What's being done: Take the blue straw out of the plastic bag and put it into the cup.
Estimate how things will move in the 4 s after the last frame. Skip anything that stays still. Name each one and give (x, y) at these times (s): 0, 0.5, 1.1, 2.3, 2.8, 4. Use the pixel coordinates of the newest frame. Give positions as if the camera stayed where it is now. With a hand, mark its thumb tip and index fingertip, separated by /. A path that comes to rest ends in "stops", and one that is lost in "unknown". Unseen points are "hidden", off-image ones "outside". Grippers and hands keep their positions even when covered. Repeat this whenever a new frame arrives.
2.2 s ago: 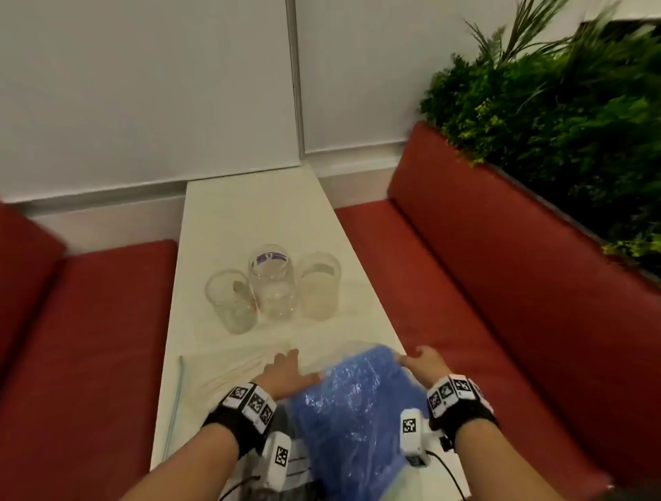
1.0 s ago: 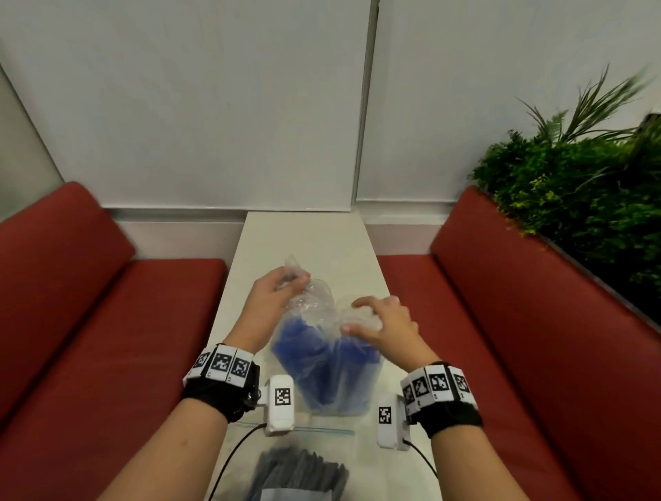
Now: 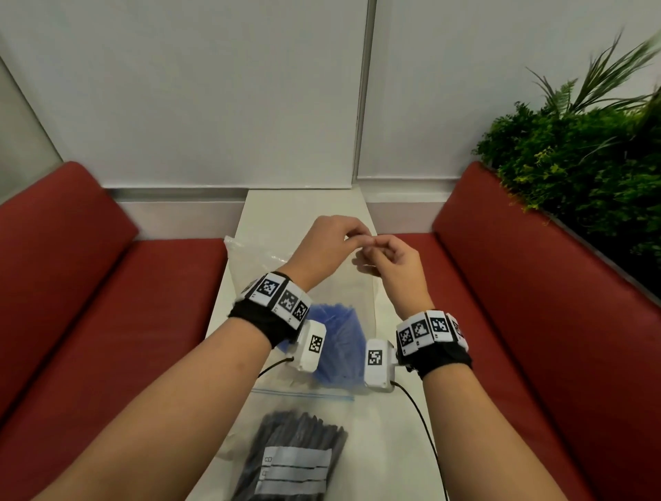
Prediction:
clear plastic bag of blue straws: (328, 331) (330, 333) (356, 315) (341, 362) (352, 354) (355, 355)
left hand: (370, 237)/(372, 238) (370, 246)/(367, 248) (273, 248)/(273, 248) (341, 328)/(308, 301) (350, 286)/(361, 297) (347, 304)/(361, 319)
right hand: (369, 250)/(363, 246) (378, 244)/(373, 252) (458, 248)/(449, 252) (376, 287)/(358, 300) (336, 317)/(341, 294) (363, 312)/(356, 331)

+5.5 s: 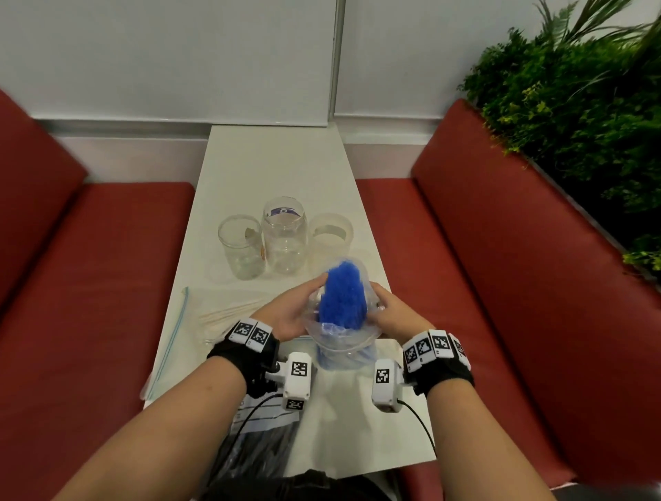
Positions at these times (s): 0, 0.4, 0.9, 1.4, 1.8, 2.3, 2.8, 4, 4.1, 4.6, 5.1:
clear plastic bag of blue straws: (343, 312) (340, 324) (346, 329) (343, 331) (348, 319) (351, 321) (320, 320) (313, 328) (313, 329) (312, 328) (299, 327)
left hand: (335, 279)/(346, 292) (323, 282)/(328, 299) (331, 281)/(333, 293) (331, 286)/(322, 308) (324, 303)/(333, 314) (326, 356)/(331, 284) (276, 323)/(287, 299) (253, 327)/(261, 312) (253, 328)/(260, 314) (255, 297)/(252, 311) (274, 284)/(283, 290)
right hand: (359, 314)/(350, 287) (366, 303)/(354, 312) (365, 293)/(364, 321) (370, 292)/(372, 312) (376, 295)/(385, 274) (374, 302)/(373, 284) (349, 291)/(339, 275) (296, 338)/(301, 298) (296, 336)/(298, 303) (296, 314)/(299, 312) (273, 281)/(271, 276)

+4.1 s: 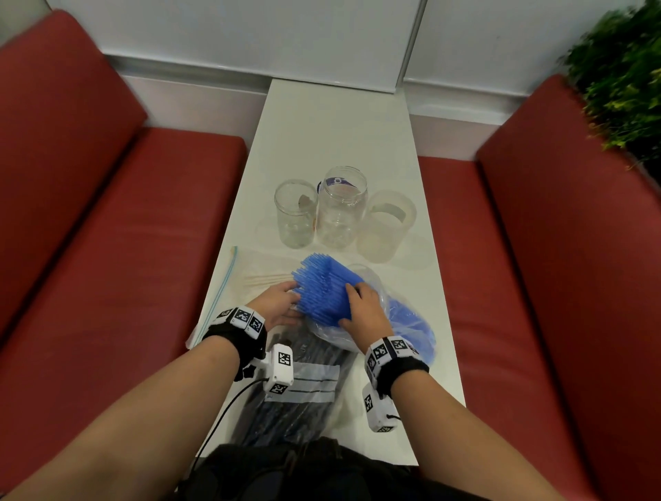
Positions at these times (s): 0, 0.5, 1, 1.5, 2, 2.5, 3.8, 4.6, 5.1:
clear plastic bag of blue straws: (356, 310) (357, 309) (345, 307) (363, 310) (382, 322) stops
bunch of blue straws: hidden hidden (338, 257) (379, 243) (391, 198) (390, 198) (432, 152) (392, 225) (381, 223)
left hand: (300, 300)/(307, 287) (306, 270)/(302, 284) (329, 260)/(337, 268) (330, 248)/(335, 253) (375, 244)/(388, 250) (376, 239)/(379, 252) (339, 229)/(349, 240) (349, 281)/(350, 278) (347, 307)/(349, 287)
right hand: (342, 316)/(348, 283) (346, 294)/(349, 293) (331, 258)/(330, 252) (375, 209)/(376, 201) (399, 152)/(403, 144) (378, 143)/(397, 168) (419, 144)/(425, 151) (382, 222)/(390, 217) (419, 195)/(439, 180)

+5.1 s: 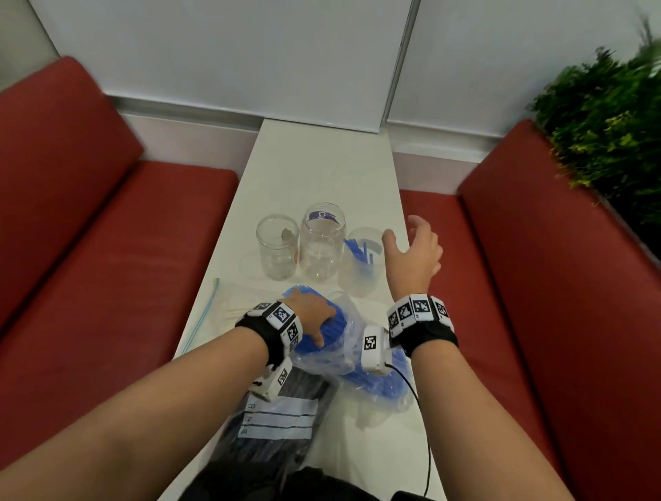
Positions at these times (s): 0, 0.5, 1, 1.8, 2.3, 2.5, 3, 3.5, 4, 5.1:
bunch of blue straws: hidden hidden (338, 279) (382, 192) (374, 207) (365, 232) (363, 227) (386, 228) (372, 249) (367, 256)
single blue straw: hidden hidden hidden (260, 281) (260, 281) (260, 281) (260, 281) (266, 278) (271, 270) (305, 278)
left hand: (323, 340)/(326, 320) (326, 301)/(318, 302) (373, 225)/(371, 237) (343, 267)/(363, 275) (350, 266)/(370, 275) (351, 276)/(361, 286) (326, 269)/(328, 279) (268, 280)/(268, 294) (282, 292)/(280, 296) (293, 313)/(298, 316)
right hand: (389, 232)/(408, 218) (325, 323)/(325, 305) (313, 274)/(328, 289) (359, 144)/(378, 173) (339, 195)/(358, 215) (336, 210)/(351, 228) (340, 232)/(344, 237) (375, 225)/(378, 229) (359, 239)/(375, 229) (314, 295)/(311, 302)

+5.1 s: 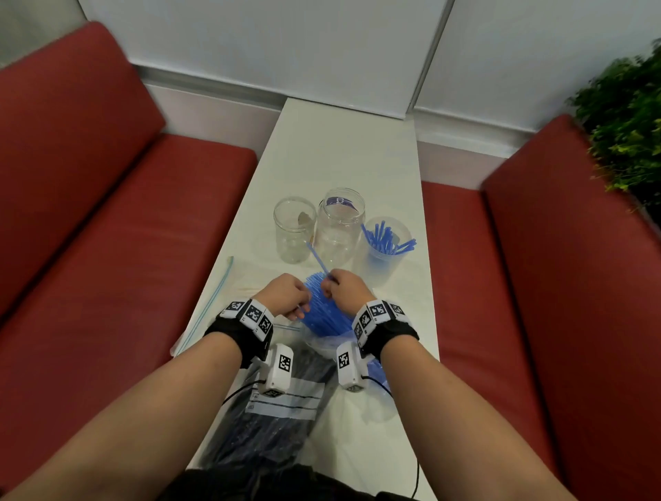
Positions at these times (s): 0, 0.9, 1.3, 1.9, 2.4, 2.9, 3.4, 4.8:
single blue straw: (321, 263) (349, 232) (423, 144) hidden hidden hidden hidden hidden
bunch of blue straws: hidden (354, 268) (371, 224) (381, 220) (386, 225) (382, 224) (388, 231) (384, 243)
left hand: (306, 298)/(310, 302) (316, 283)/(319, 288) (335, 265)/(346, 289) (358, 266)/(369, 277) (372, 277)/(360, 286) (350, 257)/(353, 265) (354, 268)/(343, 275) (345, 324)/(358, 312)
right hand: (328, 282)/(324, 288) (346, 255)/(340, 251) (391, 166)/(390, 155) (359, 193)/(370, 201) (355, 202)/(379, 226) (362, 199)/(380, 218) (371, 221)/(382, 228) (407, 197)/(421, 193)

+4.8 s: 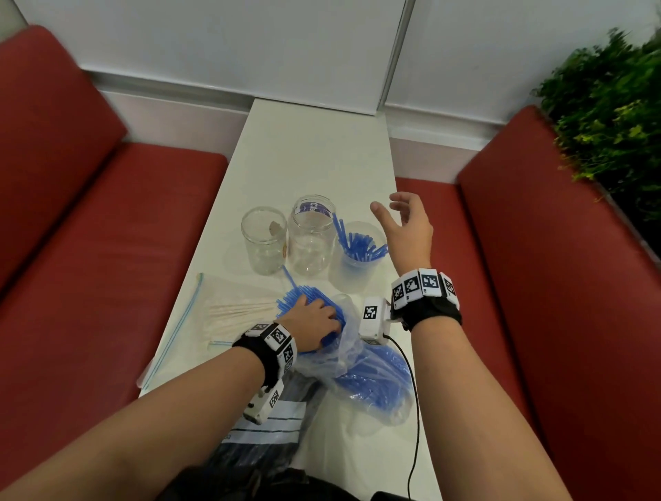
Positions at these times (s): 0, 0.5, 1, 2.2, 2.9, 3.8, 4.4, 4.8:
bunch of blue straws: hidden hidden hidden (343, 241) (354, 216) (361, 229) (347, 239) (348, 240)
left hand: (323, 337)/(336, 323) (318, 325)/(322, 323) (324, 318)/(327, 318) (295, 220)/(323, 246) (321, 263)/(342, 279) (338, 283)/(347, 294) (328, 271)/(331, 279) (330, 283)/(333, 289)
right hand: (375, 204)/(390, 198) (346, 239)/(342, 240) (312, 341)/(316, 308) (321, 216)/(318, 234) (332, 188)/(337, 194) (345, 172)/(368, 180) (316, 194)/(345, 224) (319, 216)/(338, 232)

